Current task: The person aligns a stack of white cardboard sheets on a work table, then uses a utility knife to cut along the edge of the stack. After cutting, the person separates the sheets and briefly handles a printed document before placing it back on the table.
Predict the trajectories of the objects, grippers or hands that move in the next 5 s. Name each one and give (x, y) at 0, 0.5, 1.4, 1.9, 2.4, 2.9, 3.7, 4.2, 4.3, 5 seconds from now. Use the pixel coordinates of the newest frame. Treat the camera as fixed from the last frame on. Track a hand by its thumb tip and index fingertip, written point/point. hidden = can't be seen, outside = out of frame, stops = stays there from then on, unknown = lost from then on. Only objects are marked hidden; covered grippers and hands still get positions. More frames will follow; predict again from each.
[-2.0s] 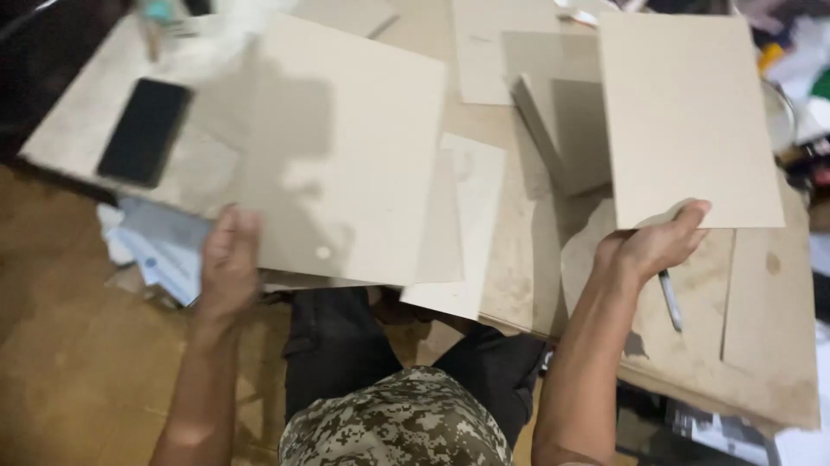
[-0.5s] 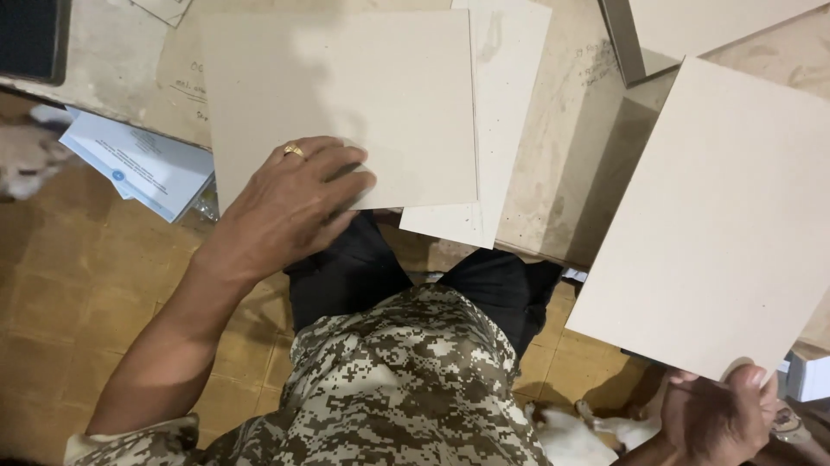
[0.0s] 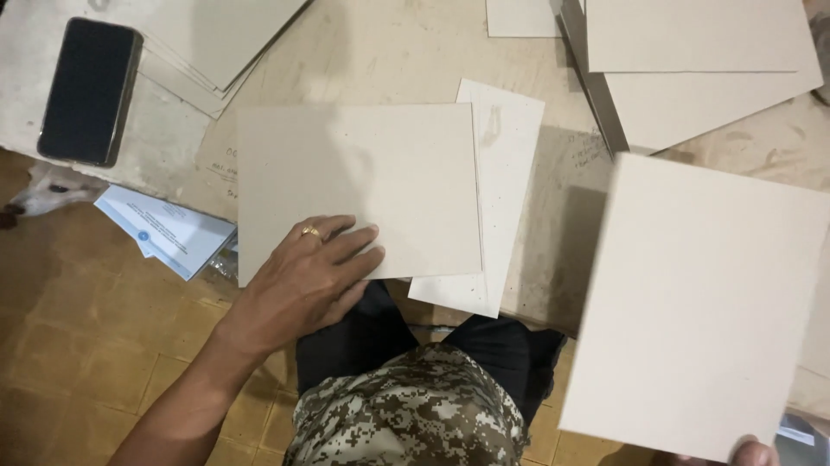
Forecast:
grey cardboard sheet: (641, 288) (591, 273) (379, 224) (386, 213) (388, 211) (390, 203) (392, 200) (390, 205) stops
grey cardboard sheet: (358, 192) (355, 193) (263, 173) (262, 169) (263, 168) stops
left hand: (363, 276)/(376, 257) (369, 289)/(382, 251) (407, 130)/(390, 110) (433, 115)/(405, 97) (438, 115)/(409, 96) stops

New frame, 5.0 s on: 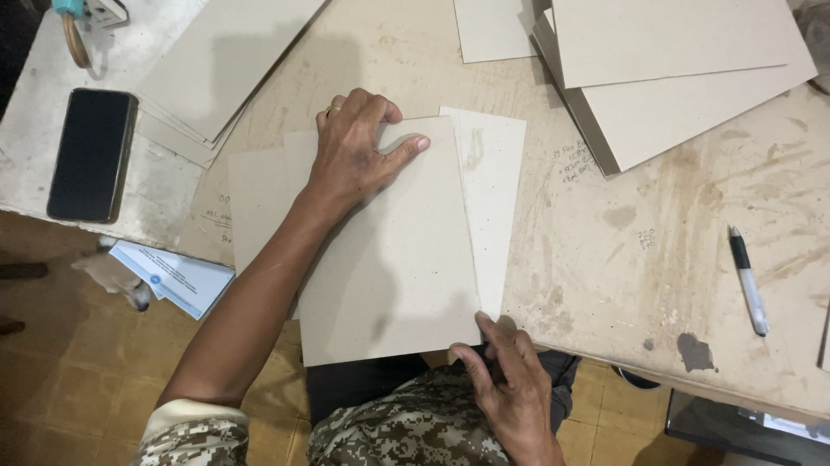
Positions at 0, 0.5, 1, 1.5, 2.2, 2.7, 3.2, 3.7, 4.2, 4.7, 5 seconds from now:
grey cardboard sheet: (259, 205) (260, 205) (259, 200) (258, 200) (259, 209) (261, 219) (261, 223) (258, 208) stops
left hand: (423, 145)/(392, 126) (421, 146)/(392, 128) (424, 143)/(394, 126) (426, 144)/(394, 125) (450, 219)/(431, 163) (463, 295)/(446, 155) (464, 291)/(447, 151) (435, 223)/(425, 147) stops

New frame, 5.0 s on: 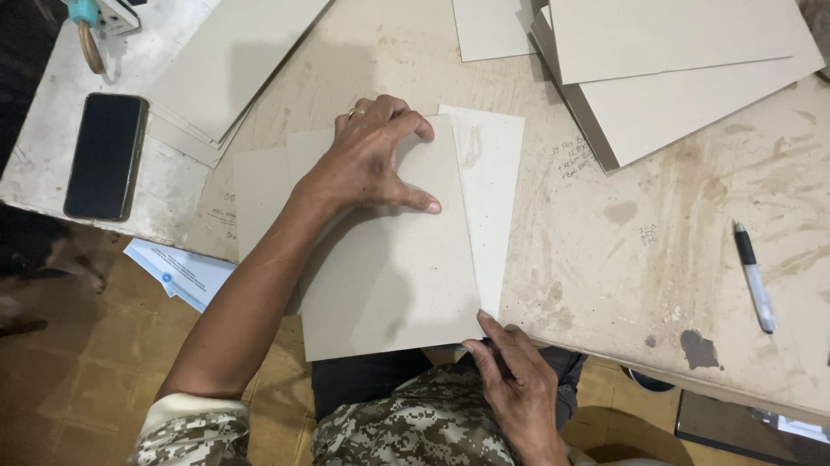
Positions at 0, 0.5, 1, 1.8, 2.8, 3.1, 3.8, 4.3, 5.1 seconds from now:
left hand: (432, 215)/(427, 146) (433, 214)/(427, 145) (435, 212)/(427, 144) (433, 211)/(427, 143) (433, 203)/(425, 119) stops

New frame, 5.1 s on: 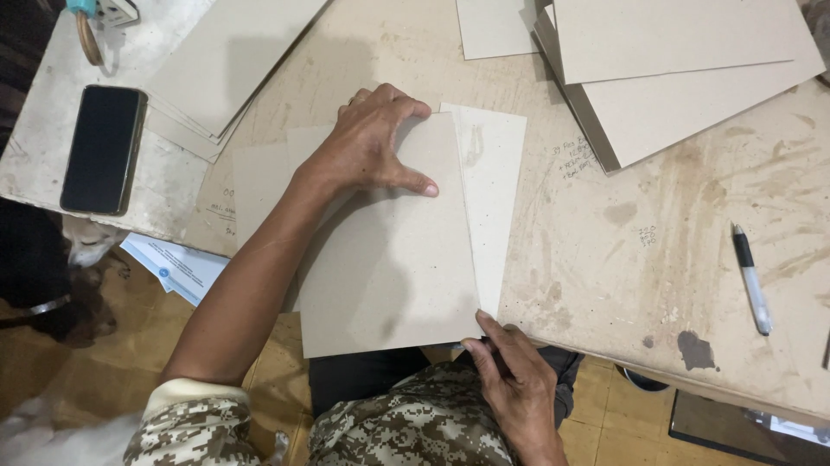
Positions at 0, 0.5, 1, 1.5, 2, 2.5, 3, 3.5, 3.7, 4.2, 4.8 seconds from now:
grey cardboard sheet: (261, 194) (262, 187) (262, 189) (263, 188) (265, 209) (266, 216) (267, 222) (265, 221) (269, 218) (266, 197) (268, 195)
left hand: (433, 197)/(426, 116) (433, 196)/(428, 119) (434, 196)/(428, 120) (434, 198)/(428, 119) (446, 235)/(446, 178) (466, 280)/(448, 171) (466, 280)/(445, 164) (466, 281)/(445, 155) (465, 274)/(449, 155) (450, 245)/(441, 155) (447, 248)/(441, 149)
right hand: (467, 348)/(482, 315) (470, 349)/(483, 319) (468, 349)/(484, 316) (468, 348)/(484, 314) (468, 348)/(484, 316) (467, 348)/(484, 315) (532, 359)/(549, 322) (603, 299)/(619, 281) (601, 294)/(601, 288) (478, 355)/(484, 329) (478, 339)/(481, 325)

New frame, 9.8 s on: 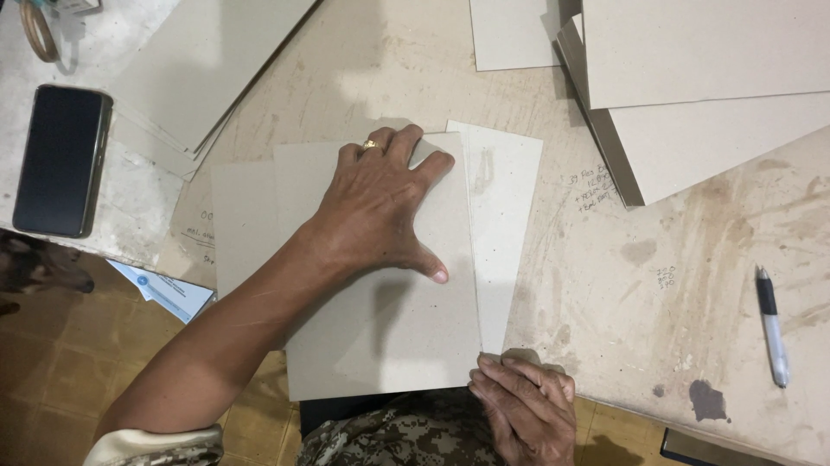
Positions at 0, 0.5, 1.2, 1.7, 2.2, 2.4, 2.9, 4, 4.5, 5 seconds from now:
grey cardboard sheet: (376, 265) (377, 261) (388, 261) (388, 259) (390, 273) (377, 272) (368, 284) (378, 272) stops
grey cardboard sheet: (705, 41) (705, 41) (705, 41) (705, 41) (705, 41) (705, 41) (667, 15) (703, 8) (752, 125) (727, 144)
grey cardboard sheet: (245, 225) (250, 218) (256, 224) (256, 240) (257, 243) (249, 246) (241, 243) (244, 257) (246, 245) (247, 243)
thick stack of cardboard sheets: (700, 131) (700, 131) (700, 131) (700, 131) (700, 131) (700, 131) (629, 131) (687, 130) (692, 235) (687, 247)
left hand: (443, 289)/(444, 169) (446, 280)/(446, 167) (440, 287)/(444, 175) (463, 312)/(450, 177) (454, 321)/(449, 176) (453, 321)/(451, 179) (454, 317)/(448, 165) (463, 326)/(454, 175) (453, 327)/(448, 178) (454, 327)/(445, 179)
right hand: (476, 384)/(473, 377) (476, 389)/(473, 377) (479, 391)/(478, 378) (481, 390)/(481, 378) (522, 376)/(523, 345) (684, 210)/(703, 182) (761, 15)/(811, 8) outside outside outside

